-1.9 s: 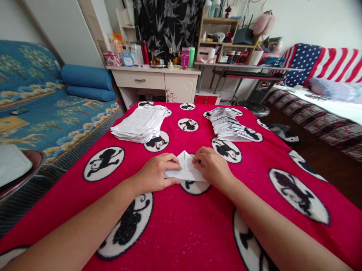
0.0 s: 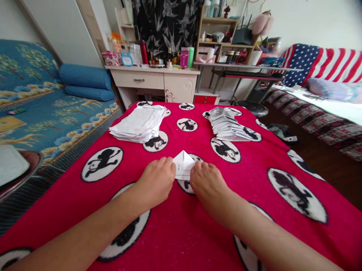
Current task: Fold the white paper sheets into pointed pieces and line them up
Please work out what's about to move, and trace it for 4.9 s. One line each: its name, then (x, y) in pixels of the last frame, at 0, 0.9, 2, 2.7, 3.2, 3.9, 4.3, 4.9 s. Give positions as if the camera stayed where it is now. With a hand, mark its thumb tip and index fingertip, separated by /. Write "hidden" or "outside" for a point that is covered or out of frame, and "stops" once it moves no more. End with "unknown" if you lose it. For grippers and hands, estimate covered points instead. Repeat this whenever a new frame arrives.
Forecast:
folded white paper: (183, 166) (183, 172) (183, 176) (183, 145) (183, 140) (185, 136) (185, 142) (188, 147)
left hand: (168, 174)/(172, 172) (170, 163)/(168, 162) (171, 173)/(164, 169) (185, 139)/(184, 146) (181, 141)/(183, 145) (187, 145)/(187, 140) (187, 149)/(185, 138) (184, 149)/(184, 139)
right hand: (201, 182)/(196, 174) (197, 164)/(195, 162) (193, 171)/(197, 171) (179, 162)/(183, 157) (182, 152)/(185, 147) (190, 148)/(188, 145) (190, 152)/(187, 144) (195, 147)/(195, 138)

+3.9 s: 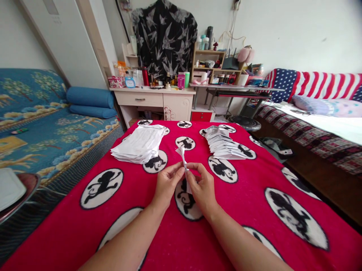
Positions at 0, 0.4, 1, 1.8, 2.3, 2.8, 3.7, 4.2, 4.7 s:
folded white paper: (183, 159) (183, 165) (186, 170) (189, 167) (187, 171) (186, 172) (188, 177) stops
left hand: (185, 168)/(185, 162) (186, 172)/(183, 160) (182, 172)/(183, 162) (186, 180)/(188, 176) (186, 174)/(182, 179) (189, 175)/(186, 173) (187, 172)/(188, 171) (190, 179)/(186, 166) (184, 174)/(183, 168)
right hand: (188, 171)/(186, 167) (188, 174)/(185, 166) (193, 170)/(192, 160) (196, 170)/(194, 164) (198, 171)/(195, 172) (192, 170)/(192, 175) (191, 171)/(192, 173) (192, 171)/(194, 174) (190, 171)/(195, 176)

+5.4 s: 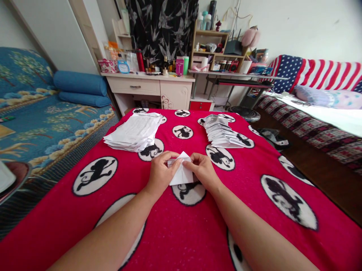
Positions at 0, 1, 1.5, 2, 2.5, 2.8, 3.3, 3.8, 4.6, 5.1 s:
folded white paper: (183, 170) (186, 154) (180, 150) (181, 157) (182, 164) (181, 164) (178, 165) (180, 166) (181, 164) (182, 172)
left hand: (181, 159)/(181, 158) (180, 158)/(181, 151) (180, 157)/(177, 144) (178, 157)/(176, 144) (182, 159)/(180, 157) (182, 158)/(178, 160) (174, 152)/(174, 161) (177, 156)/(179, 159) (179, 156)/(178, 155) (179, 170)/(181, 166)
right hand: (183, 162)/(191, 166) (193, 154)/(190, 155) (186, 165)/(181, 151) (184, 161)/(189, 150) (187, 158)/(187, 156) (187, 157)/(185, 157) (183, 160)/(179, 158) (188, 159)/(185, 158) (186, 159)/(187, 162) (189, 168)/(184, 168)

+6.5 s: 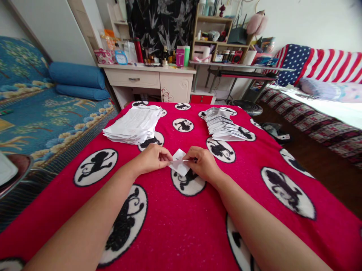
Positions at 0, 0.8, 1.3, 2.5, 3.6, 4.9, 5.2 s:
folded white paper: (180, 162) (180, 162) (180, 163) (186, 156) (183, 161) (183, 171) (182, 166)
left hand: (168, 163)/(173, 163) (170, 163)/(176, 164) (178, 169)/(179, 168) (190, 167)/(183, 159) (182, 161)/(179, 148) (181, 173)/(173, 168) (181, 166)/(178, 161)
right hand: (189, 162)/(182, 162) (184, 167)/(184, 167) (187, 171)/(185, 171) (188, 155)/(190, 156) (186, 157)/(184, 151) (188, 168)/(185, 164) (186, 165)/(188, 163)

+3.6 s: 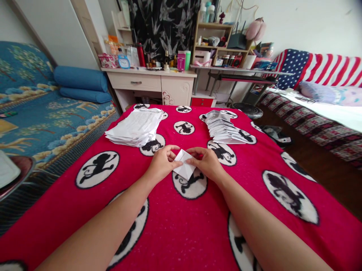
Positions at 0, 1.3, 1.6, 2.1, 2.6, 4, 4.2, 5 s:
folded white paper: (184, 164) (184, 173) (183, 169) (176, 142) (179, 142) (185, 153) (186, 150) (181, 149)
left hand: (183, 163)/(180, 150) (182, 176)/(175, 171) (183, 169)/(179, 164) (178, 139)/(176, 140) (180, 143)/(181, 141) (178, 150)/(186, 148) (179, 153)/(184, 151) (183, 150)/(181, 138)
right hand: (187, 160)/(185, 153) (189, 171)/(187, 166) (187, 167)/(189, 166) (178, 147)/(178, 151) (182, 148)/(182, 152) (186, 151)/(189, 157) (189, 149)/(190, 155) (184, 146)/(184, 146)

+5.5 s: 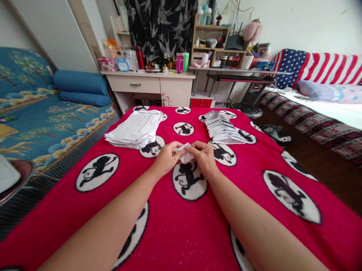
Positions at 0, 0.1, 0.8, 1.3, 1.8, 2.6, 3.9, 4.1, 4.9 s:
folded white paper: (185, 152) (186, 147) (182, 144) (182, 148) (181, 149) (181, 151) (179, 151) (181, 153) (181, 143)
left hand: (188, 152)/(186, 149) (189, 151)/(186, 147) (185, 149)/(183, 148) (180, 146)/(176, 150) (179, 146)/(180, 144) (179, 146)/(181, 144) (177, 150)/(175, 140) (182, 155)/(180, 154) (175, 141)/(171, 150)
right hand: (186, 146)/(190, 153) (189, 143)/(190, 150) (182, 145)/(186, 151) (182, 149)/(183, 152) (185, 147)/(182, 145) (183, 148)/(177, 145) (182, 152)/(183, 150) (182, 153)/(182, 155) (184, 144)/(186, 147)

